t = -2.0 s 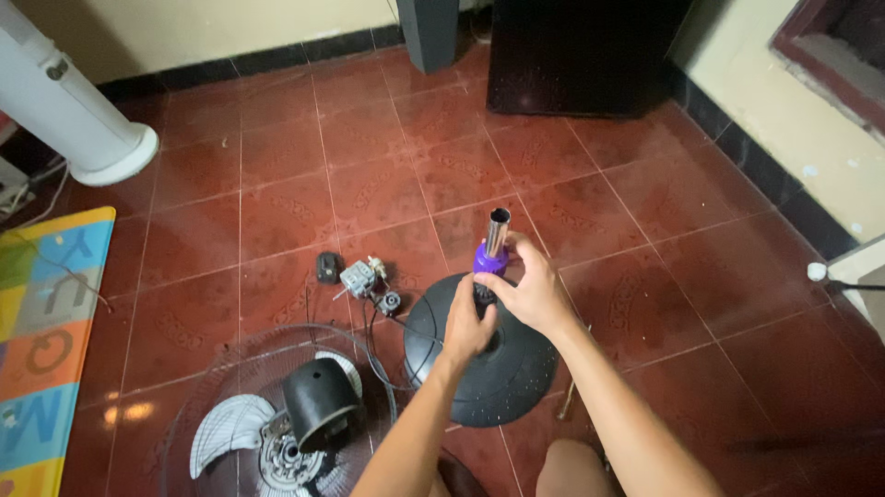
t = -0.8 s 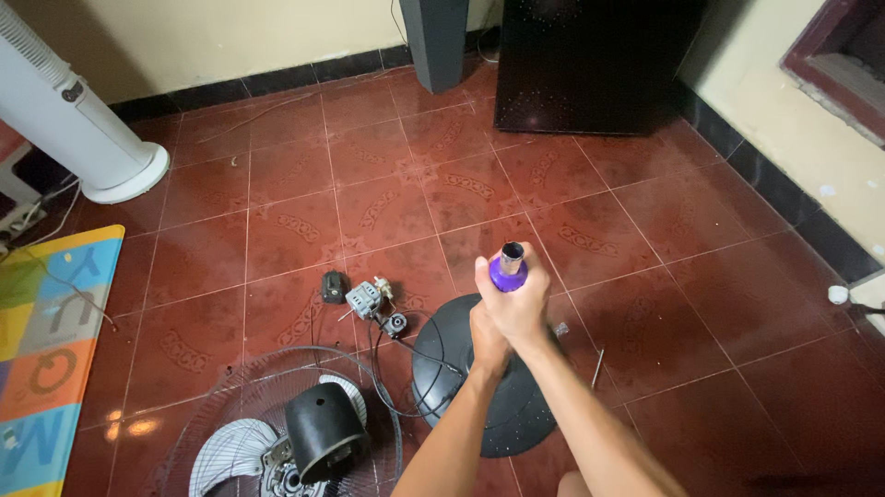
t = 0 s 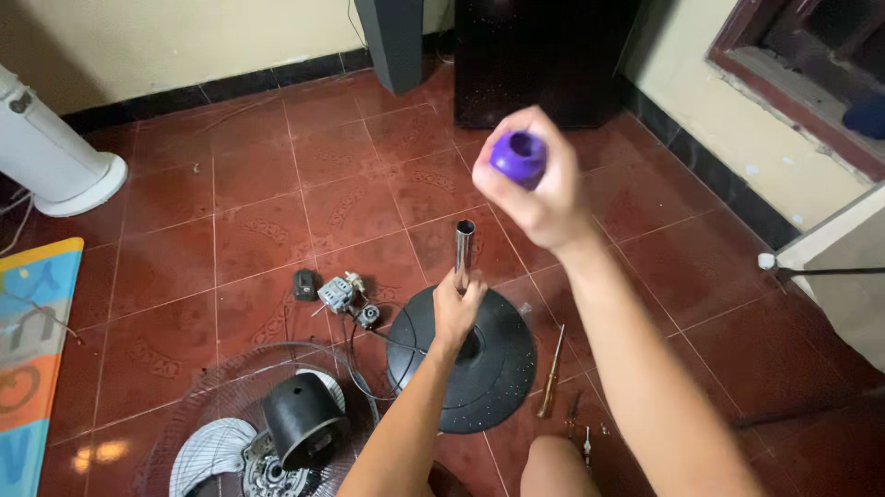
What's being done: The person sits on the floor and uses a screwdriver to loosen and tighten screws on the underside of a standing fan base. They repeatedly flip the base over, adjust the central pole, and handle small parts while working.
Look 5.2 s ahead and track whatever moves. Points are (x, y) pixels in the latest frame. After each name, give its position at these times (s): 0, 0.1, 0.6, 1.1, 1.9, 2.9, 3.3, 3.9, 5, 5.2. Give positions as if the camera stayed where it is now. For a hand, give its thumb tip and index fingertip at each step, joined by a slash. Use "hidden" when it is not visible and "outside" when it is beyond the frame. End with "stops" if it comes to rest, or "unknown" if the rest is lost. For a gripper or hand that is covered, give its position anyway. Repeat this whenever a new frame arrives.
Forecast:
purple plastic collar: (519, 157) (499, 180) (502, 210) (644, 270) (615, 382) (602, 374) (595, 371) stops
chrome metal pole: (463, 254) (463, 254) (463, 254) (463, 254) (463, 254) (463, 254) (463, 254) (459, 240) (459, 281) (460, 283)
left hand: (478, 281)/(474, 286) (480, 281)/(470, 290) (496, 235)/(475, 192) (617, 301)/(634, 245) (588, 422)/(599, 378) (546, 350)/(547, 343) (480, 287)/(457, 270) (463, 254)/(457, 219) (462, 307)/(456, 266) (461, 315)/(456, 268)
right hand: (480, 174)/(496, 146) (477, 203)/(485, 161) (478, 224)/(491, 184) (616, 279)/(633, 245) (608, 389)/(618, 369) (590, 340)/(594, 328) (498, 271)/(504, 242) (454, 242)/(461, 223) (455, 289)/(464, 274) (454, 292)/(465, 277)

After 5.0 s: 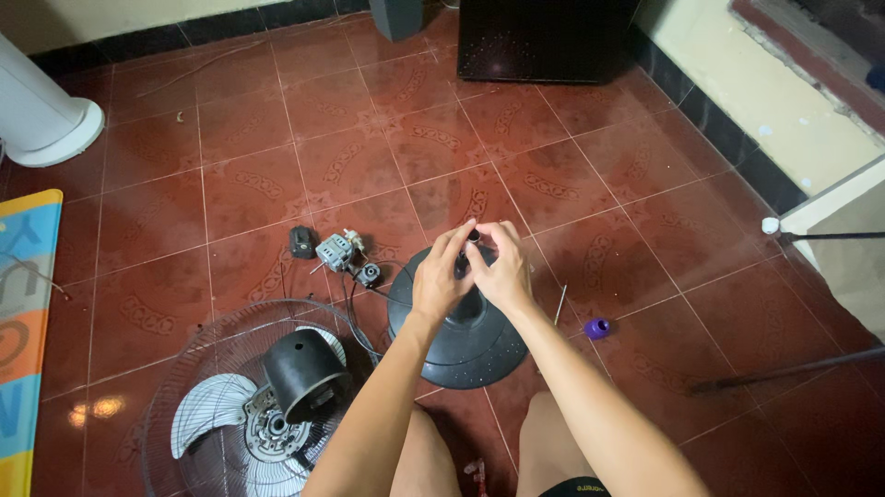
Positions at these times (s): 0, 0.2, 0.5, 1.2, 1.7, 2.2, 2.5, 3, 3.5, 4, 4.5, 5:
black round fan base: (463, 318) (463, 318) (463, 318) (463, 318) (463, 318) (463, 307) (486, 307) (506, 307) (503, 271) (479, 272) (461, 272) (458, 266)
chrome metal pole: (473, 237) (473, 239) (473, 240) (473, 241) (469, 240) (458, 230) (421, 186) (401, 151) (422, 153) (438, 186) hidden hidden
amber-handled screwdriver: (560, 306) (560, 306) (560, 306) (560, 306) (560, 306) (560, 306) (560, 306) (560, 306) (560, 306) (560, 306) (557, 324) (558, 323)
left hand: (475, 263)/(472, 221) (474, 271)/(471, 223) (473, 263)/(470, 224) (470, 262)/(470, 226) (468, 260)/(466, 226) (468, 251)/(455, 227) (440, 210)/(434, 193) (421, 199)/(396, 181) (460, 266)/(463, 233) (430, 235)/(428, 231) (423, 225)/(416, 220) (469, 302)/(475, 275)
right hand: (468, 245)/(478, 230) (467, 248)/(478, 233) (466, 247)/(476, 231) (466, 247)/(478, 231) (464, 248)/(475, 229) (522, 323)/(528, 315) (536, 341)/(535, 343) (546, 303)/(545, 292) (507, 218)/(502, 225) (519, 233)/(507, 233) (536, 352)/(553, 354) (539, 353)/(556, 351)

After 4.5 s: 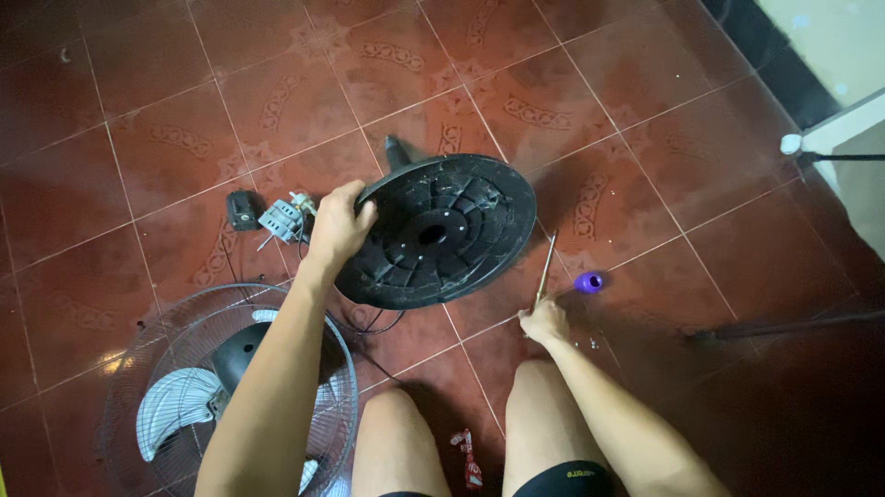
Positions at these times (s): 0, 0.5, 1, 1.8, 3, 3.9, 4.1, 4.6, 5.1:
amber-handled screwdriver: (543, 280) (545, 276) (526, 276) (429, 290) (427, 288) (412, 291) (409, 287) (398, 291) (404, 293)
small silver screw: (404, 246) (404, 246) (404, 246) (404, 246) (403, 235) (395, 239) (395, 235) (386, 239) (388, 240)
left hand: (375, 203)/(365, 198) (441, 293)/(444, 263) (406, 188)/(393, 155) (352, 246)/(352, 235) (356, 245)/(357, 235) (357, 228)/(360, 222) (357, 230)/(360, 223) (351, 236)/(355, 228) (348, 238)/(352, 233)
right hand: (522, 312)/(541, 311) (525, 311)/(544, 306) (528, 312)/(535, 292) (464, 324)/(466, 296) (466, 320)/(468, 296) (458, 310)/(447, 307) (452, 320)/(452, 286) (448, 310)/(453, 293) (450, 316)/(443, 309)

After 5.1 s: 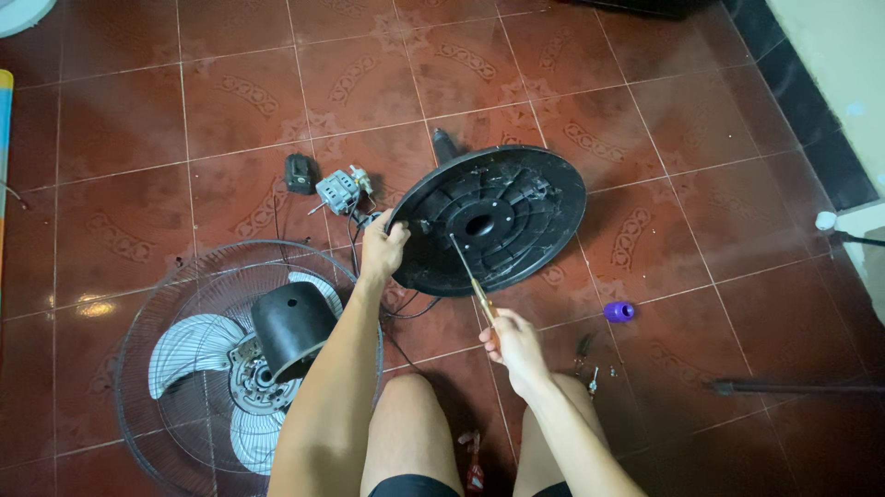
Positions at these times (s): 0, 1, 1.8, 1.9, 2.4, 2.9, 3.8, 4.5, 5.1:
amber-handled screwdriver: (477, 287) (475, 302) (473, 303) (472, 301) (476, 304) (482, 314) (647, 360) (670, 347) (674, 348)
small silver screw: (451, 235) (452, 238) (451, 237) (451, 236) (453, 237) (462, 250) hidden hidden hidden
left hand: (403, 225)/(408, 221) (403, 228)/(408, 223) (401, 227)/(399, 216) (400, 226)/(398, 217) (404, 227)/(388, 213) (464, 270)/(445, 256) (614, 358)/(625, 348) (633, 385)/(641, 354) (632, 383)/(646, 348)
right hand: (492, 320)/(485, 312) (485, 317)/(472, 315) (473, 312)/(474, 308) (471, 314)/(474, 309) (479, 325)/(482, 316) (481, 340)/(485, 332) (627, 357)/(619, 364) (648, 361)/(655, 356) (648, 357)/(655, 351)

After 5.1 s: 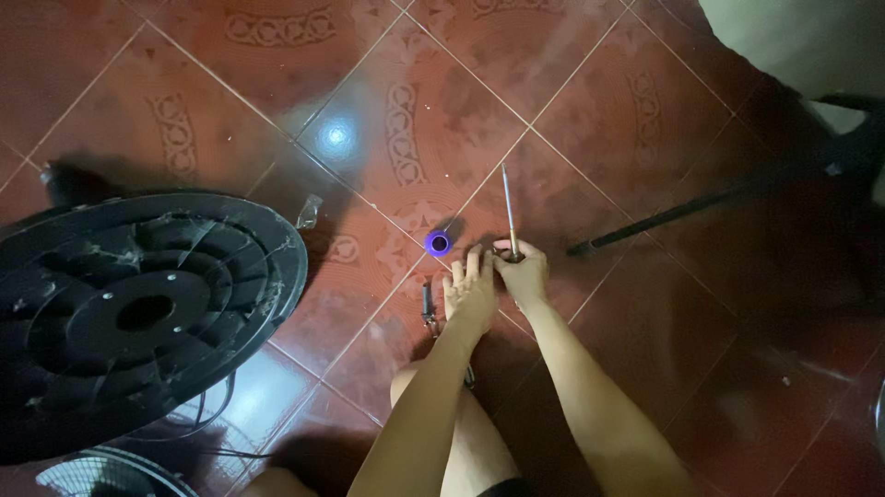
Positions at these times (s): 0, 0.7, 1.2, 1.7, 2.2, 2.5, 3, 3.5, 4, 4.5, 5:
black round fan base: (141, 318) (141, 318) (114, 304) (114, 297) (100, 307) (49, 342) (77, 321) (80, 315) (83, 310) (89, 300) (79, 303)
amber-handled screwdriver: (512, 228) (365, 270) (235, 374) (232, 361) (227, 364) (222, 367) (228, 373) (241, 362) (253, 356) stops
small silver screw: (177, 329) (177, 329) (177, 329) (162, 319) (156, 321) (151, 324) (146, 323) (164, 309) (170, 302) stops
left hand: (487, 295)/(484, 248) (264, 311)/(262, 302) (62, 381)/outside (64, 374)/(30, 383) (34, 382)/outside outside outside outside outside outside (54, 361)/outside
right hand: (491, 254)/(496, 243) (381, 311)/(374, 290) (256, 403)/(244, 365) (254, 388)/(242, 354) (251, 393)/(238, 357) (249, 394)/(227, 359) (234, 377)/(219, 373) (244, 382)/(253, 378) (261, 367)/(266, 360) (250, 361)/(246, 365) (247, 359)/(255, 358)

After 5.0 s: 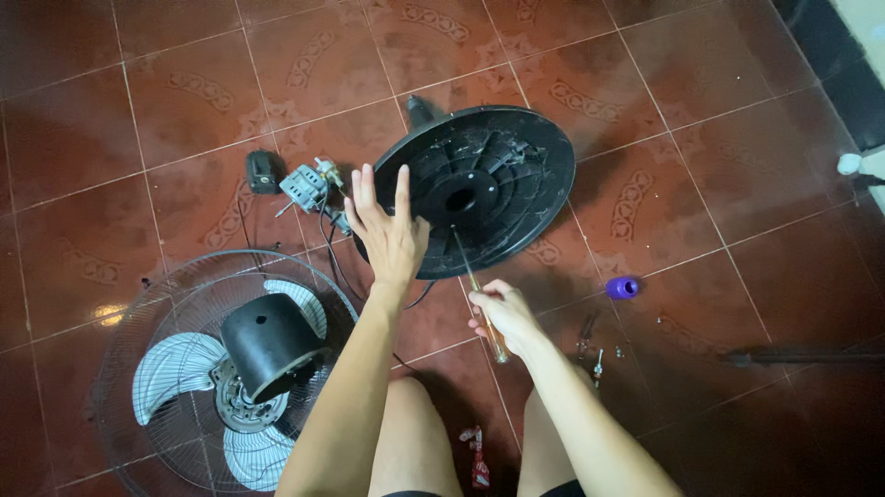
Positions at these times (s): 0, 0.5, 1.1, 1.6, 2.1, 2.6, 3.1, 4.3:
amber-handled screwdriver: (478, 294) (479, 292) (474, 294) (479, 295) (495, 275) (524, 292) (596, 308) (681, 349)
left hand: (415, 219)/(403, 168) (415, 222)/(400, 175) (414, 222)/(397, 174) (413, 225)/(398, 177) (415, 227)/(398, 179) (434, 264)/(416, 229) (512, 328)/(507, 306) (631, 354)/(633, 322)
right hand: (476, 295)/(477, 298) (472, 284)/(471, 290) (471, 284)/(468, 287) (465, 280)/(468, 281) (480, 262)/(467, 262) (506, 281)/(500, 275) (576, 299)/(572, 298) (657, 333)/(665, 335)

